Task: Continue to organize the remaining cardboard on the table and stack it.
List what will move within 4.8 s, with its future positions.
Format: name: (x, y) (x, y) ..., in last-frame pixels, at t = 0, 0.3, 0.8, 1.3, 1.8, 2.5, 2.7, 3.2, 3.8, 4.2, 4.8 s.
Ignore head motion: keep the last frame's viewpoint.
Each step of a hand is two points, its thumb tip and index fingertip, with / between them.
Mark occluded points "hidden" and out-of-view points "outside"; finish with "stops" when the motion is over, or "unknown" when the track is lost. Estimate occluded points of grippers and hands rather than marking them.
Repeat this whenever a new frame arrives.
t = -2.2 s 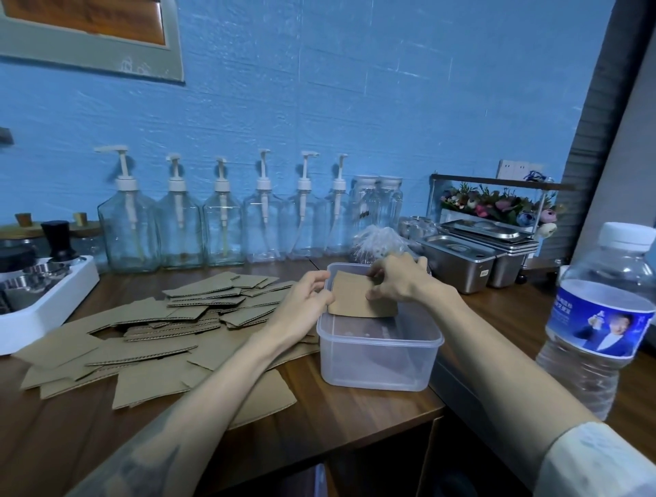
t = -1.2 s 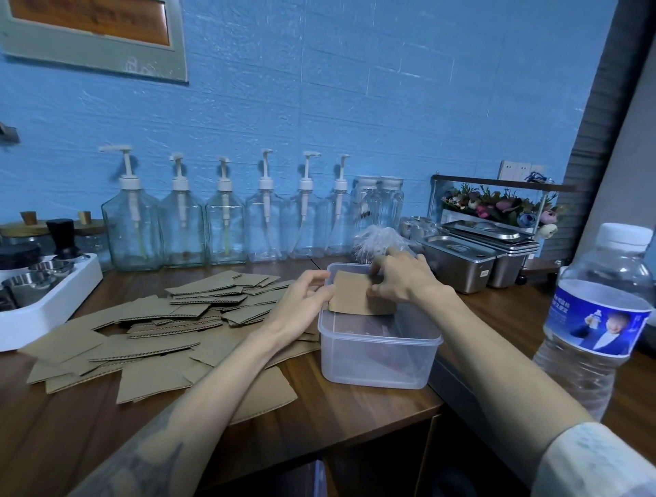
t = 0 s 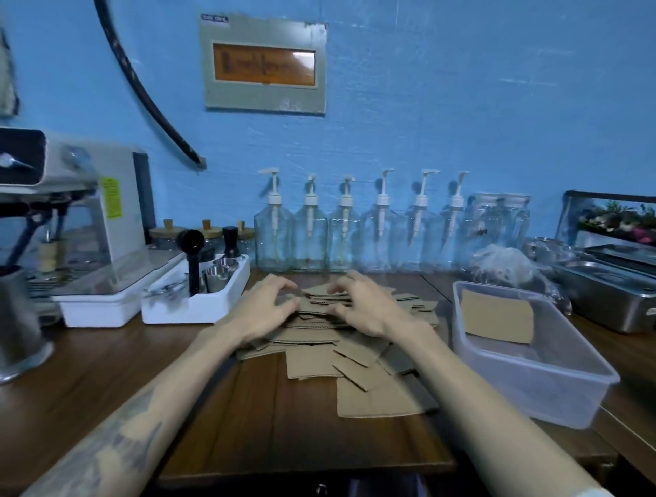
stack of brown cardboard sleeves: (320, 305) (311, 307) (313, 293) (315, 305) (284, 286) (274, 290) (276, 291) (281, 290) (287, 295) stops
brown cardboard sleeve: hidden hidden hidden hidden hidden hidden hidden (341, 284) (302, 272) (292, 300) hidden
left hand: (301, 296)/(297, 286) (302, 315)/(297, 294) (291, 289)/(297, 290) (296, 307)/(292, 303) (265, 290)/(260, 276) (258, 292)/(255, 277) (257, 293)/(254, 278) (261, 292)/(261, 273) (258, 279)/(268, 272) (278, 298)/(282, 280) (272, 292)/(275, 285)
right hand: (328, 307)/(331, 291) (321, 321)/(328, 302) (335, 296)/(335, 297) (334, 306)/(329, 297) (349, 286)/(348, 283) (314, 290)/(323, 281) (314, 292)/(326, 283) (341, 275)/(333, 266) (320, 267)/(327, 272) (302, 302)/(317, 287) (307, 301)/(310, 284)

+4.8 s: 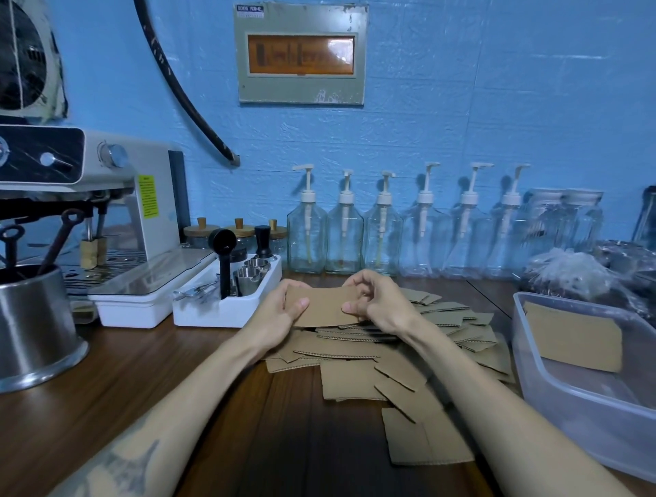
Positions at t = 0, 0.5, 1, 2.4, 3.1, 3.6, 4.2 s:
stack of brown cardboard sleeves: (323, 306) (309, 292) (309, 299) (318, 305) (321, 308) (313, 296) (312, 302)
left hand: (305, 298)/(309, 290) (291, 289)/(295, 277) (292, 293)/(300, 279) (306, 301)/(309, 282) (307, 303)/(316, 287) (295, 294)/(304, 277) (294, 294)/(303, 280)
right hand: (344, 309)/(348, 291) (384, 283)/(376, 278) (369, 304)/(376, 305) (341, 297)/(357, 308) (344, 305)/(335, 289) (373, 285)/(366, 273) (367, 314)/(374, 293)

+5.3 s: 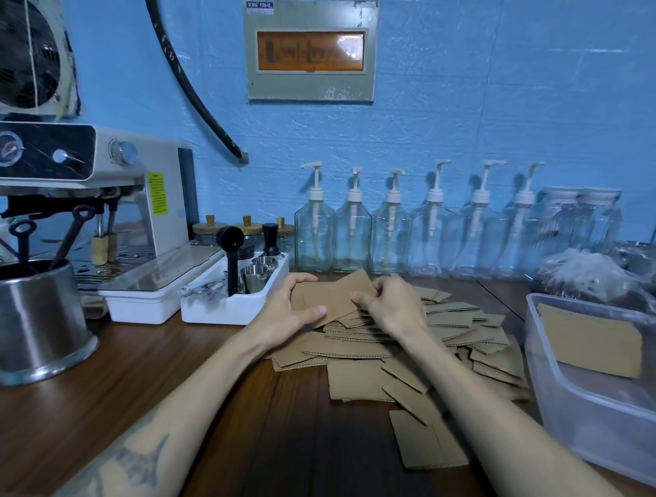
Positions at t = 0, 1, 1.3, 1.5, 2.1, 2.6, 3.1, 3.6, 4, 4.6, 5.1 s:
stack of brown cardboard sleeves: (327, 300) (329, 302) (323, 296) (314, 292) (313, 295) (314, 296) (315, 296) (329, 301) (331, 303) (360, 289) (373, 286)
brown cardboard sleeve: hidden hidden hidden hidden (363, 304) (366, 294) (378, 280) (341, 305) hidden hidden hidden
left hand: (325, 306)/(317, 278) (315, 301)/(321, 280) (304, 293)/(312, 276) (295, 290)/(302, 273) (294, 290)/(301, 274) (295, 290)/(302, 275) (297, 292)/(305, 276) (320, 291)/(320, 278) (320, 298)/(323, 277) (308, 292)/(313, 279) (336, 313)/(327, 290)
right hand: (351, 294)/(371, 302) (357, 305)/(350, 273) (376, 293)/(365, 270) (383, 293)/(379, 280) (363, 309)/(373, 300) (376, 314)/(384, 300) (377, 259)/(379, 231) (352, 306)/(351, 267) (342, 301)/(339, 276) (376, 288)/(370, 269) (392, 286)/(385, 270)

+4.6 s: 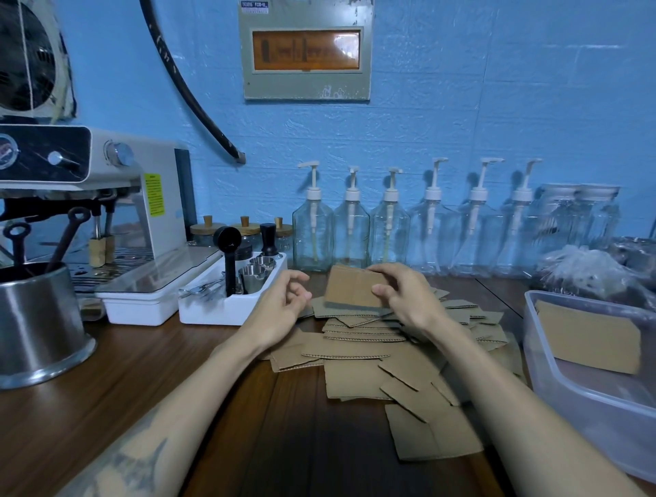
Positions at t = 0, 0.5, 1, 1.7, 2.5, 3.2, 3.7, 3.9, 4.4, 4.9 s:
stack of brown cardboard sleeves: (358, 288) (371, 285) (376, 279) (371, 291) (341, 303) (332, 304) (318, 281) (312, 279) (314, 283) (316, 290)
brown cardboard sleeve: hidden (336, 307) (341, 308) (327, 290) (335, 303) hidden hidden hidden hidden hidden
stained brown cardboard sleeve: hidden hidden hidden hidden hidden hidden hidden hidden (351, 317) (391, 284)
left hand: (306, 292)/(310, 279) (334, 312)/(325, 290) (331, 324)/(328, 291) (299, 293)/(310, 275) (330, 301)/(315, 273) (325, 302)/(328, 279) (305, 289)/(305, 266) (300, 286)/(299, 262) (302, 289)/(301, 267) (303, 292)/(303, 272)
right hand: (375, 287)/(367, 268) (390, 285)/(383, 268) (395, 280)/(390, 263) (386, 290)/(378, 275) (375, 308)/(347, 282) (350, 301)/(339, 277) (372, 286)/(366, 273) (364, 305)/(354, 293) (349, 321)/(353, 302) (399, 284)/(394, 270)

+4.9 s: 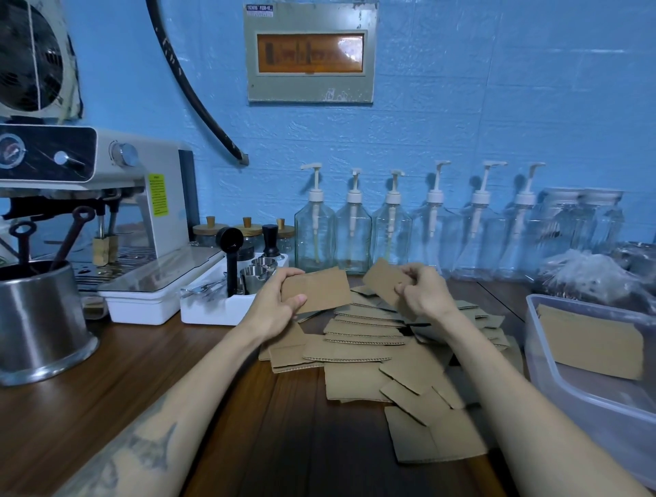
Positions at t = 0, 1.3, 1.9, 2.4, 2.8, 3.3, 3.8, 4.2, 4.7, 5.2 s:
stack of brown cardboard sleeves: (317, 291) (329, 308) (314, 301) (319, 301) (316, 298) (319, 294) (327, 307) stops
stained brown cardboard sleeve: (392, 286) (331, 309) (314, 303) (319, 303) (316, 299) (319, 296) (327, 308) hidden hidden hidden
brown cardboard sleeve: hidden hidden hidden hidden hidden (389, 288) (391, 274) (341, 309) hidden hidden
left hand: (304, 293)/(304, 273) (322, 306)/(324, 289) (304, 298)/(304, 284) (309, 297)/(308, 283) (306, 294)/(305, 280) (309, 292)/(308, 276) (316, 305)/(313, 283) (310, 330)/(319, 288) (324, 312)/(330, 286) (324, 313)/(323, 294)
right hand: (400, 287)/(395, 272) (351, 317)/(338, 280) (368, 321)/(370, 308) (373, 292)/(374, 286) (358, 290)/(373, 287) (394, 279)/(390, 277) (394, 255)/(393, 239) (359, 318)/(354, 278) (349, 304)/(340, 283) (336, 304)/(330, 283)

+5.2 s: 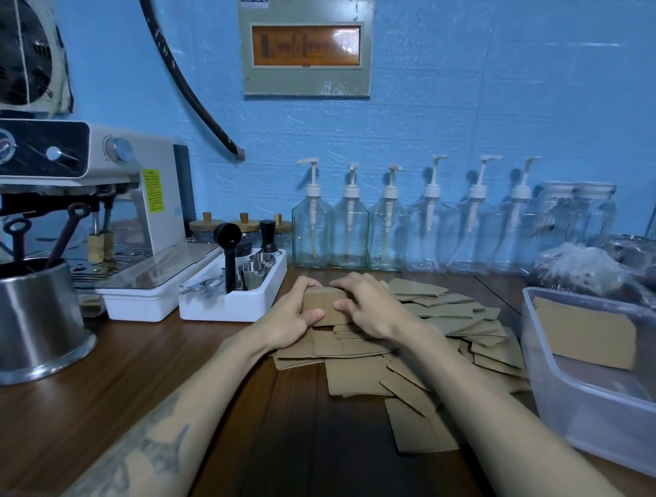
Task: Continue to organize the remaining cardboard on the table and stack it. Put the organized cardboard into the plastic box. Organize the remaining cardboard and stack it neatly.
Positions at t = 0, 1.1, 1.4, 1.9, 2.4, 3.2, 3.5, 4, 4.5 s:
stack of brown cardboard sleeves: (328, 306) (571, 281) (610, 325) (600, 350) (597, 345) (598, 352) stops
left hand: (324, 308)/(322, 289) (473, 310)/(474, 303) (530, 306)/(522, 307) (535, 316)/(544, 310) (536, 314)/(536, 307) (506, 304)/(496, 292) (427, 293)/(418, 278) (325, 307)/(323, 299) (322, 313)/(305, 302)
right hand: (335, 299)/(329, 278) (579, 278)/(576, 264) (617, 325)/(622, 310) (586, 342)/(580, 323) (587, 346)/(583, 318) (555, 319)/(554, 297) (476, 288)/(476, 270) (360, 318)/(366, 298) (358, 314)/(365, 299)

